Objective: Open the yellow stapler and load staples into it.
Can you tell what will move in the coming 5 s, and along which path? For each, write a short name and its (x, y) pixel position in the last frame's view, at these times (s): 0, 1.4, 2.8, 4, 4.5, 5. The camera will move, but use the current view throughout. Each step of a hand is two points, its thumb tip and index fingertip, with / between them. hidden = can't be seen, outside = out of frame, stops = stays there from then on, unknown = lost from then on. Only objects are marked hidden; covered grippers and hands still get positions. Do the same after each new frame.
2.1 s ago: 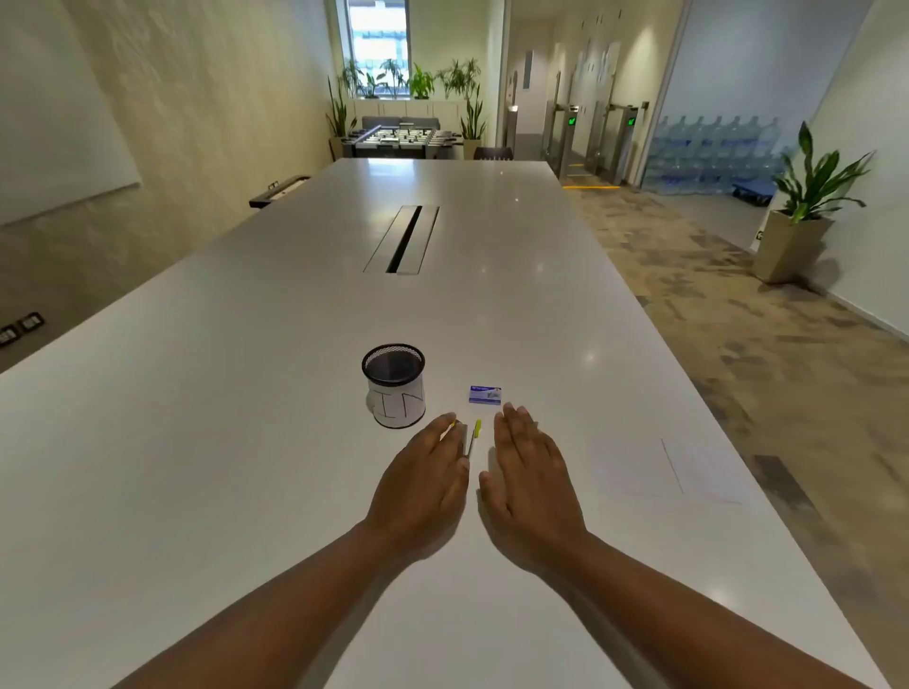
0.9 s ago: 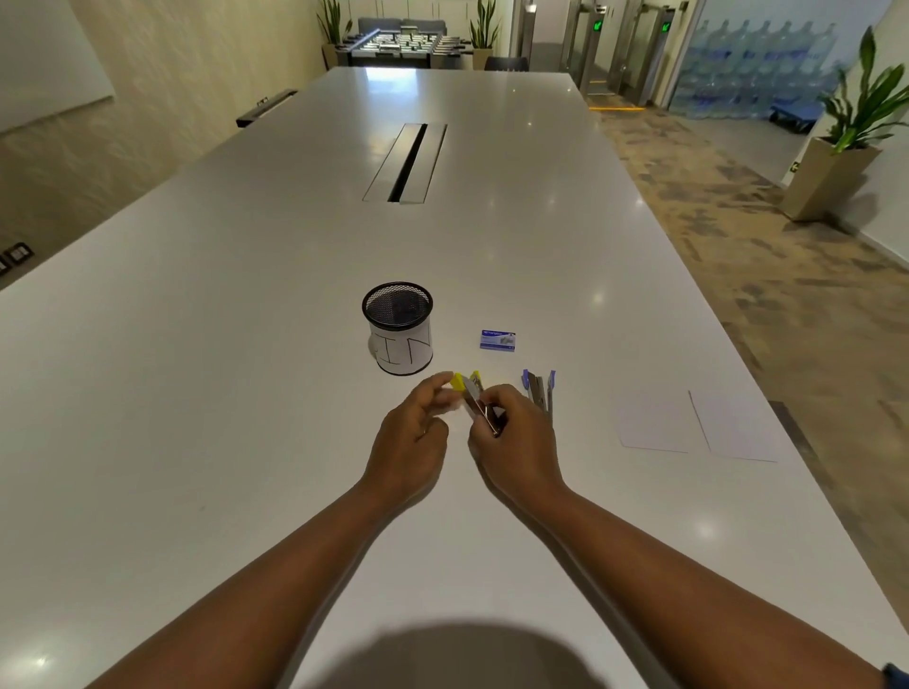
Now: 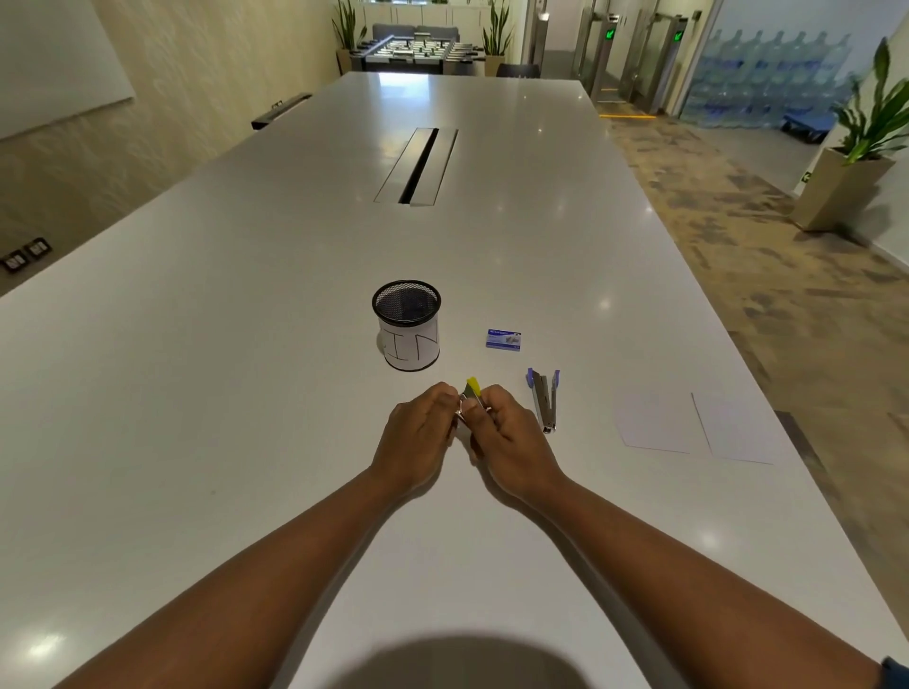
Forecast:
yellow stapler: (470, 402) (474, 411) (474, 413) (487, 442) (487, 460) (485, 459)
left hand: (446, 389)/(450, 421) (446, 401)/(443, 431) (441, 381)/(454, 409) (469, 397)/(461, 379) (469, 403)/(484, 391) (473, 399)/(487, 390)
right hand: (466, 397)/(473, 421) (475, 405)/(480, 431) (482, 402)/(483, 414) (501, 467)/(508, 477) (481, 447)/(487, 418) (476, 455)/(481, 396)

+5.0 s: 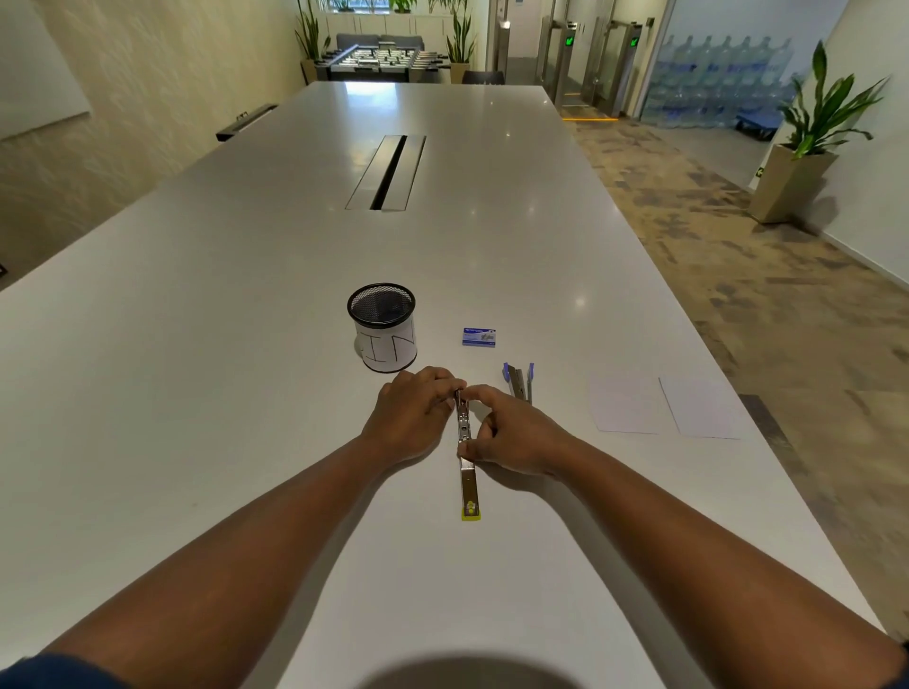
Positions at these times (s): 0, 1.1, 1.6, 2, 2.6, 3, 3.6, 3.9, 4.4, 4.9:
left hand: (451, 395)/(464, 386) (466, 398)/(458, 396) (465, 392)/(459, 394) (447, 385)/(454, 382) (464, 346)/(468, 332) (484, 341)/(478, 317) (486, 343)/(487, 330) stops
right hand: (457, 449)/(459, 392) (458, 443)/(460, 405) (459, 439)/(460, 409) (477, 424)/(476, 402) (518, 347)/(511, 344) (510, 341)/(504, 329) (506, 346)/(497, 339) (499, 341)/(499, 334) (514, 333)/(499, 339) (504, 335)/(499, 337)

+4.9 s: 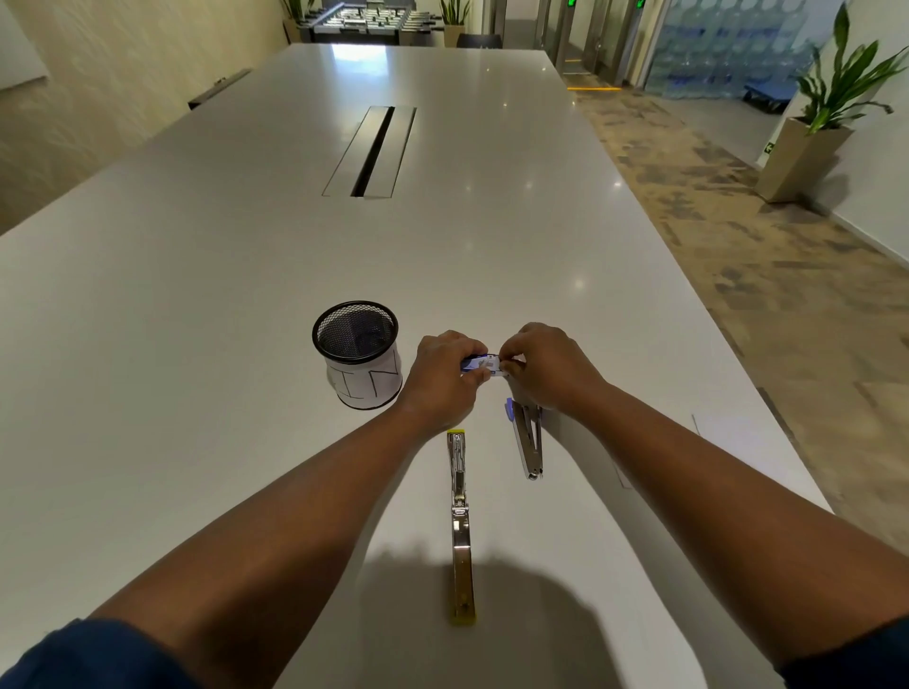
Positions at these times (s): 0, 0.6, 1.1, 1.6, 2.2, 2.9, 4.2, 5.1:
short strip of staples: hidden hidden (493, 395) (493, 395) (493, 395) (493, 395) (476, 406) (459, 455)
left hand: (484, 369)/(486, 352) (483, 368)/(485, 351) (485, 368)/(487, 353) (486, 367)/(486, 353) (484, 369)/(487, 352) (488, 369)/(488, 354) (474, 404)/(488, 396) (452, 448)/(464, 445)
right hand: (507, 360)/(501, 360) (513, 359)/(506, 367) (503, 380)/(505, 389) (507, 361)/(500, 363) (511, 367)/(510, 369) (503, 368)/(503, 366) (480, 411)/(472, 404) (442, 508)/(476, 508)

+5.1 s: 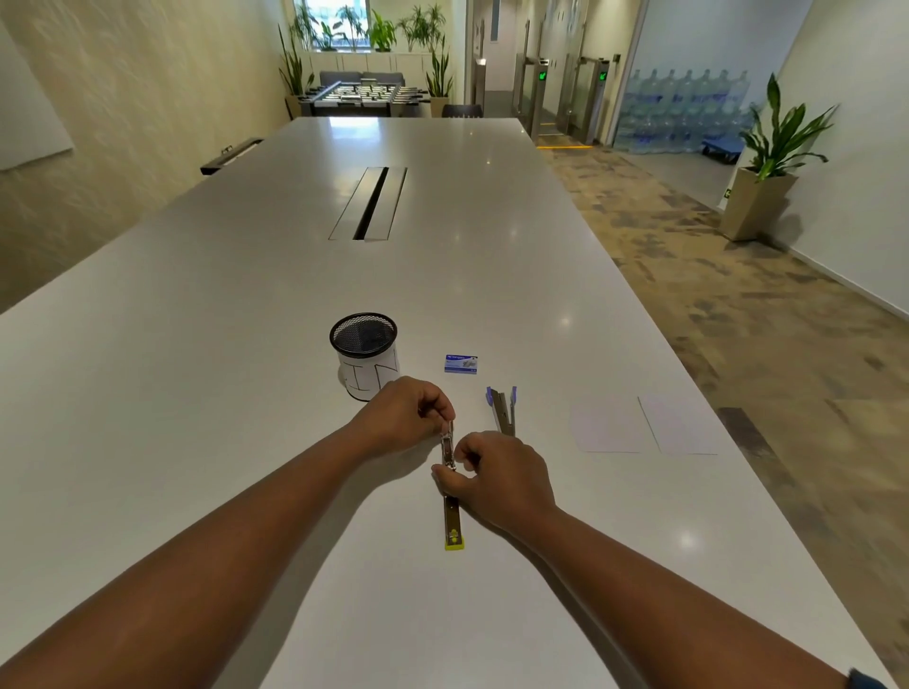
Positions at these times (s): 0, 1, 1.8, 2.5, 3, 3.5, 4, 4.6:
yellow stapler: (450, 482) (449, 478) (453, 476) (452, 476) (468, 458) (451, 431) (457, 425) (465, 439)
left hand: (442, 422)/(451, 419) (445, 445)/(446, 413) (437, 424)/(438, 423) (447, 424)/(446, 419) (459, 411)/(455, 415) (429, 395)/(428, 389) (455, 407)/(459, 408) (448, 407)/(459, 417)
right hand: (435, 464)/(462, 468) (437, 464)/(464, 468) (440, 461)/(446, 434) (429, 468)/(450, 422) (462, 460)/(473, 442) (472, 479)/(469, 440) (456, 444)/(456, 432) (451, 456)/(452, 428)

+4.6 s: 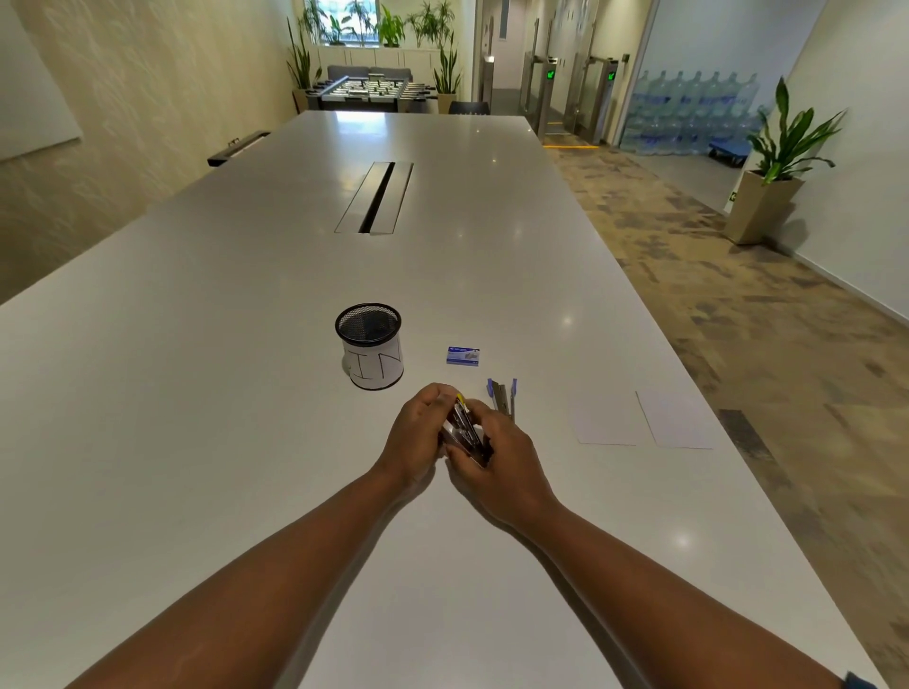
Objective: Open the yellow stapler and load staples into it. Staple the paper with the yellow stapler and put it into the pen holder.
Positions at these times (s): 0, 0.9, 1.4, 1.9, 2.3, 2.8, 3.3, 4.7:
yellow stapler: (466, 428) (457, 440) (457, 437) (458, 426) (469, 425) (550, 414) (659, 421) (593, 377)
small white paper: (604, 418) (604, 418) (604, 418) (604, 418) (604, 418) (604, 418) (598, 418) (527, 389)
left hand: (450, 396)/(460, 406) (442, 382)/(453, 423) (442, 385)/(455, 419) (437, 385)/(460, 412) (456, 380)/(454, 423) (505, 405)/(503, 426) (602, 434)/(591, 385) (539, 399)/(526, 385)
right hand: (452, 443)/(454, 417) (446, 442)/(466, 459) (448, 441)/(459, 445) (455, 437)/(463, 450) (458, 429)/(471, 450) (546, 422)/(553, 421) (643, 434)/(654, 436) (550, 375)/(556, 365)

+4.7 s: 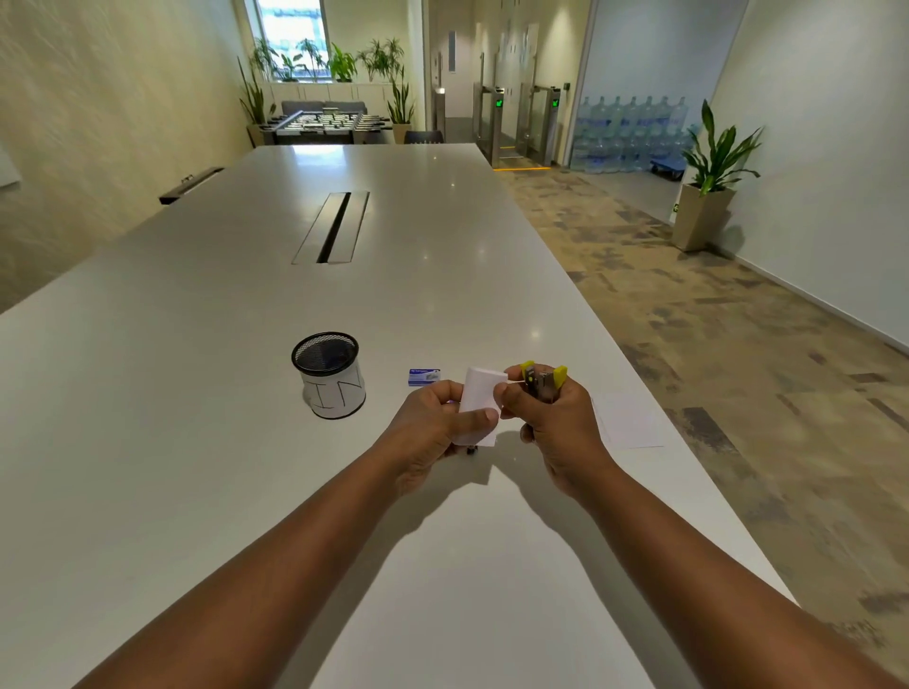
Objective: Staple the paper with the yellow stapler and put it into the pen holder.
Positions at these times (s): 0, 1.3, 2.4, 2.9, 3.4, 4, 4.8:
yellow stapler: (543, 388) (526, 398) (535, 403) (530, 412) (518, 423) (476, 439) (454, 440)
small white paper: (481, 405) (470, 422) (466, 399) (466, 394) (453, 393) (446, 389) (441, 405)
left hand: (495, 413)/(482, 401) (464, 373)/(448, 415) (437, 386)/(419, 417) (449, 405)/(432, 385) (438, 404)/(439, 380) (441, 402)/(432, 368) (426, 401)/(431, 382)
right hand: (502, 389)/(507, 379) (487, 400)/(493, 404) (499, 395)/(502, 398) (496, 398)/(499, 401) (483, 411)/(489, 420) (461, 407)/(452, 421) (438, 411)/(431, 404)

